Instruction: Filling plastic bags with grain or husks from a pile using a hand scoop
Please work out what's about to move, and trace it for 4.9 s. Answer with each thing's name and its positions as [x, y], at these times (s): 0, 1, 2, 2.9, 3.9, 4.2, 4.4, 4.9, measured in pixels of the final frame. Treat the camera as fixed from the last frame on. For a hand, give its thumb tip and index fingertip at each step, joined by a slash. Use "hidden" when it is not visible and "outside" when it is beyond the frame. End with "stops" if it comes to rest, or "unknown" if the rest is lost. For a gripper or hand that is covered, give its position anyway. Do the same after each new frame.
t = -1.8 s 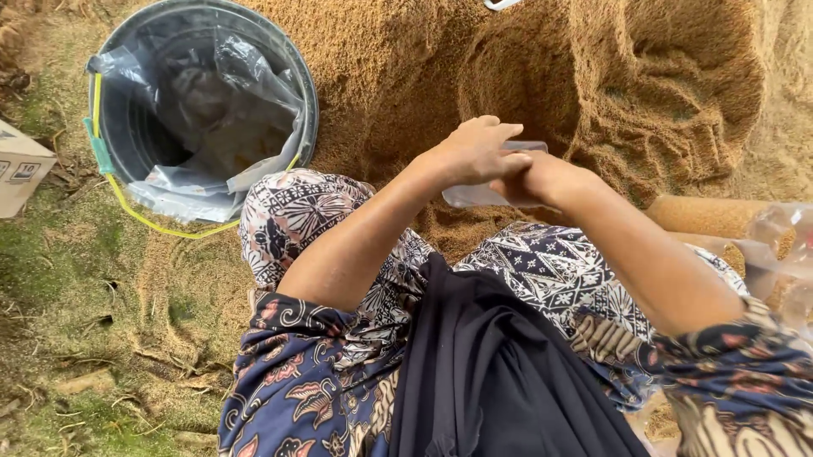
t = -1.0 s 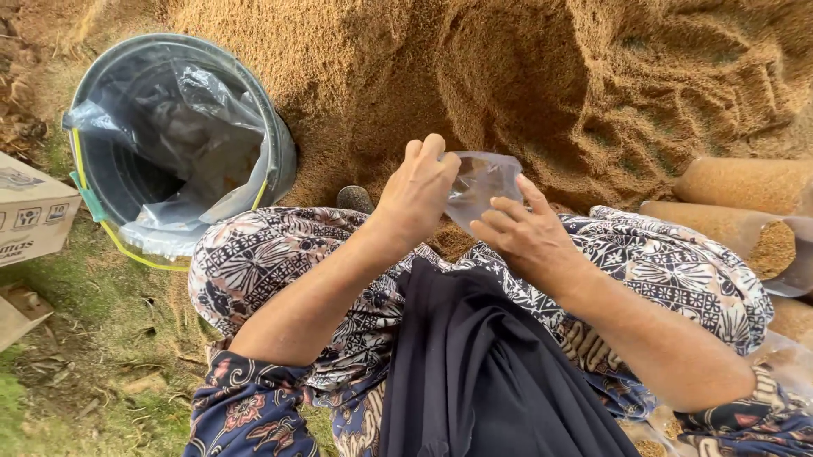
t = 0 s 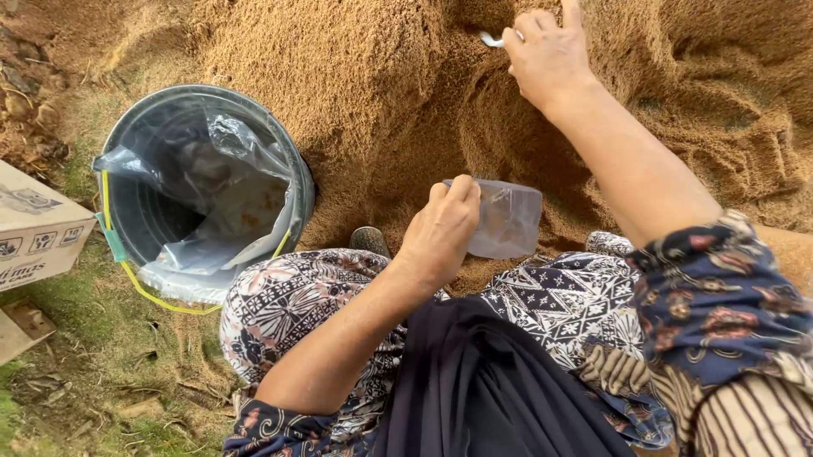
clear plastic bag: [502, 218] [493, 224] [487, 224] [474, 227] [491, 217] [494, 215] [487, 219] [481, 222]
white plastic scoop: [498, 41] [629, 205] [534, 166] [533, 194] [596, 211] [537, 182] [515, 181] [540, 163]
left hand: [452, 225]/[467, 196] [443, 227]/[464, 201] [446, 220]/[466, 189] [463, 199]/[472, 175] [442, 208]/[467, 176] [450, 200]/[475, 168] [448, 201]/[469, 167] [447, 211]/[461, 181]
right hand: [518, 60]/[516, 37] [635, 235]/[638, 216] [538, 197]/[532, 174] [591, 251]/[566, 225] [584, 230]/[594, 219] [523, 212]/[539, 193] [512, 196]/[523, 176] [548, 202]/[548, 176]

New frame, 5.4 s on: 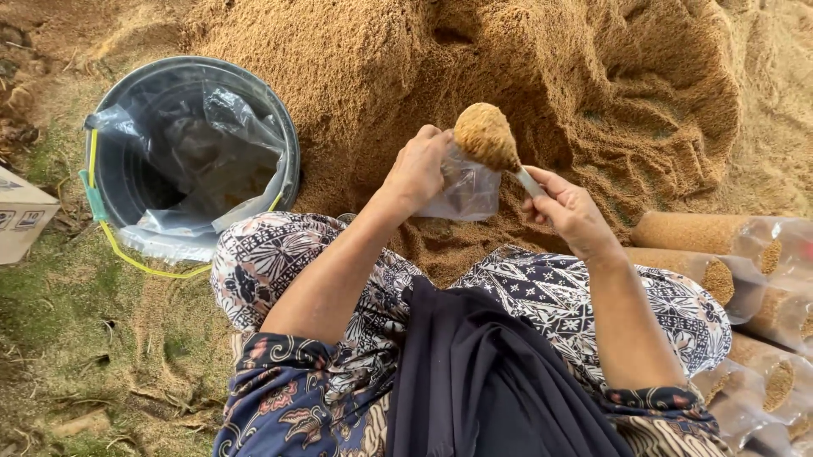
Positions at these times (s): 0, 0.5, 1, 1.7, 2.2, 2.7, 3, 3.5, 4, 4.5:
clear plastic bag: [462, 184] [460, 172] [463, 178] [463, 173] [456, 171] [448, 183] [450, 171] [461, 171] [460, 171] [454, 170]
white plastic scoop: [504, 156] [524, 119] [497, 202] [482, 153] [520, 135] [482, 148] [534, 103] [514, 177] [496, 142] [524, 132]
left hand: [437, 164]/[453, 140] [425, 160]/[442, 139] [428, 159]/[441, 144] [426, 159]/[443, 136] [427, 153]/[444, 132] [427, 156]/[439, 134] [420, 157]/[435, 134] [430, 154]/[443, 129] stops
right hand: [538, 200]/[523, 169] [560, 165]/[546, 145] [496, 226]/[502, 211] [488, 170]/[488, 154] [544, 171]/[536, 142] [531, 187]/[517, 171] [569, 154]/[561, 145] [521, 197]/[521, 190] [501, 156]/[499, 149] [549, 158]/[539, 147]

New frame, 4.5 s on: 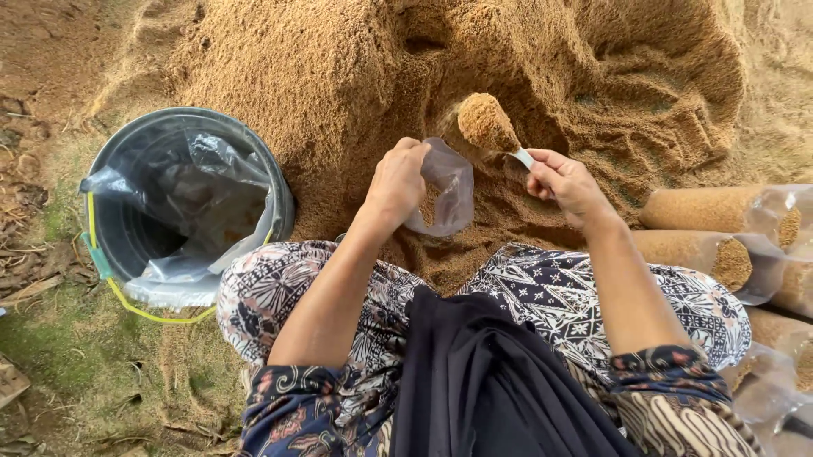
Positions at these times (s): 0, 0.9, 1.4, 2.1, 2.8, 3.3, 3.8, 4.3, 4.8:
clear plastic bag: [441, 189] [439, 192] [444, 195] [445, 191] [445, 196] [446, 198] [438, 199] [435, 209] [438, 199]
white plastic scoop: [506, 142] [565, 105] [562, 133] [505, 44] [529, 188] [480, 160] [490, 145] [473, 151] [515, 162]
left hand: [412, 173]/[427, 150] [410, 180]/[425, 151] [416, 180]/[430, 152] [416, 188]/[432, 150] [411, 195]/[429, 159] [411, 195]/[429, 160] [411, 188]/[425, 159] [407, 191]/[416, 173] [415, 185]/[424, 178]
right hand: [534, 165]/[524, 154] [586, 140]/[584, 132] [555, 163]/[565, 143] [530, 75]/[516, 57] [526, 210]/[533, 195] [484, 180]/[488, 166] [509, 173]/[504, 152] [507, 188]/[498, 170] [539, 190]/[532, 176]

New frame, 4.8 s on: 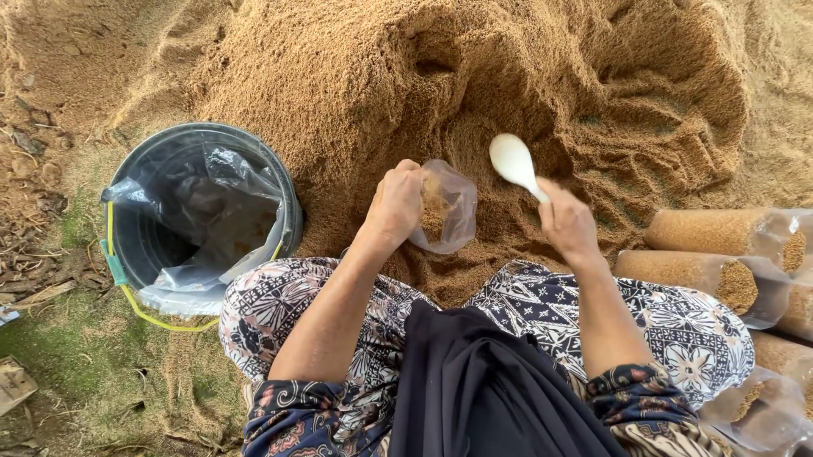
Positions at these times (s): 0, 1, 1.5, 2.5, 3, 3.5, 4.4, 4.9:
white plastic scoop: [521, 171] [486, 168] [487, 168] [530, 196] [480, 144] [499, 160] [525, 190] [486, 190]
left hand: [421, 193]/[429, 186] [415, 203]/[424, 187] [414, 200]/[427, 180] [413, 207]/[424, 199] [417, 205]/[430, 191] [421, 195]/[431, 180] [413, 203]/[425, 198] [417, 210]/[420, 194]
right hand: [544, 200]/[537, 186] [503, 196]/[501, 180] [514, 195]/[509, 174] [527, 216]/[533, 204] [489, 170]/[492, 154] [527, 190]/[520, 164] [543, 210]/[540, 194] [490, 211]/[491, 199]

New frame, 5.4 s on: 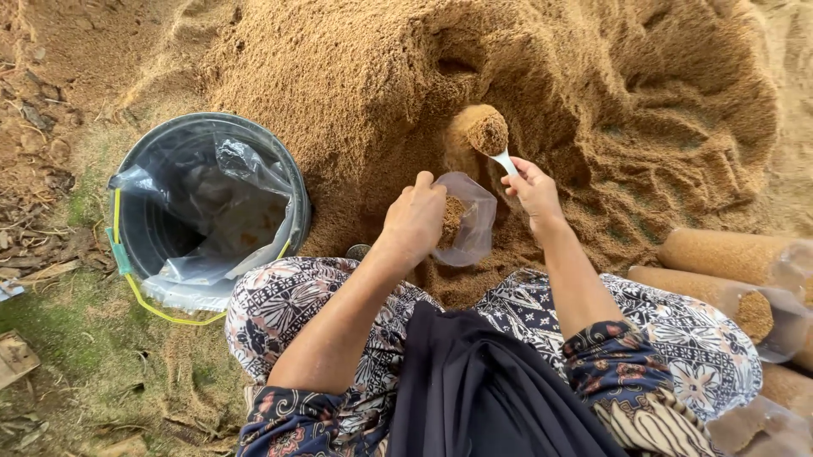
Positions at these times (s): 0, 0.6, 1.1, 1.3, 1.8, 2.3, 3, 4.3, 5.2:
white plastic scoop: [497, 149] [501, 183] [554, 157] [573, 207] [509, 156] [508, 125] [488, 185] [486, 142] [489, 183]
right hand: [510, 180]/[510, 160] [534, 215]/[529, 197] [558, 196]/[564, 182] [558, 229]/[569, 217] [503, 176]/[511, 163] [520, 158]/[517, 138] [526, 222]/[521, 213] [495, 170]/[497, 154] [532, 207]/[524, 200]

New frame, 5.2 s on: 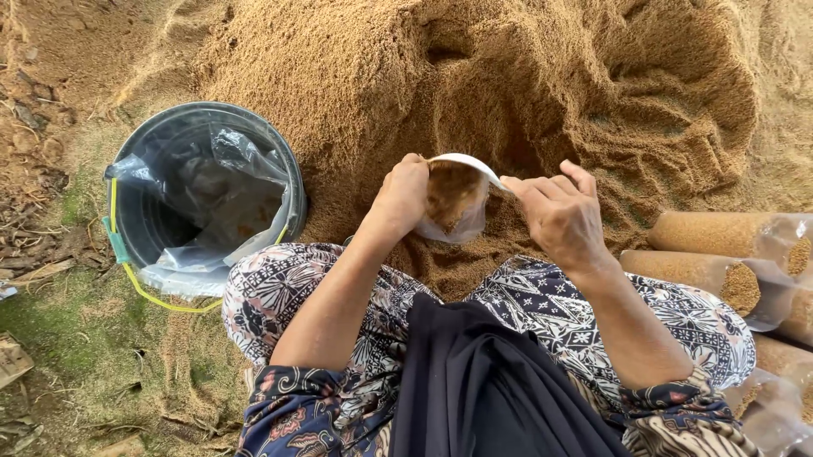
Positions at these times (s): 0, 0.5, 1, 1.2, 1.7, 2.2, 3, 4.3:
clear plastic bag: [452, 207] [453, 203] [459, 200] [459, 200] [455, 196] [452, 209] [454, 200] [540, 199]
white plastic scoop: [479, 168] [541, 200] [500, 161] [487, 140] [508, 132] [490, 185] [467, 160] [585, 143]
left hand: [417, 192]/[425, 179] [411, 199]/[418, 190] [416, 205]/[427, 191] [415, 204]/[428, 189] [415, 193]/[425, 183] [421, 181]/[432, 178] [432, 188]/[436, 180] [486, 187]/[513, 177]
right hand: [522, 190]/[514, 183] [556, 213]/[553, 203] [505, 176]/[504, 169] [494, 158]/[493, 149] [529, 153]/[525, 138] [526, 196]/[515, 180] [490, 189]/[498, 182] [598, 192]/[596, 188]

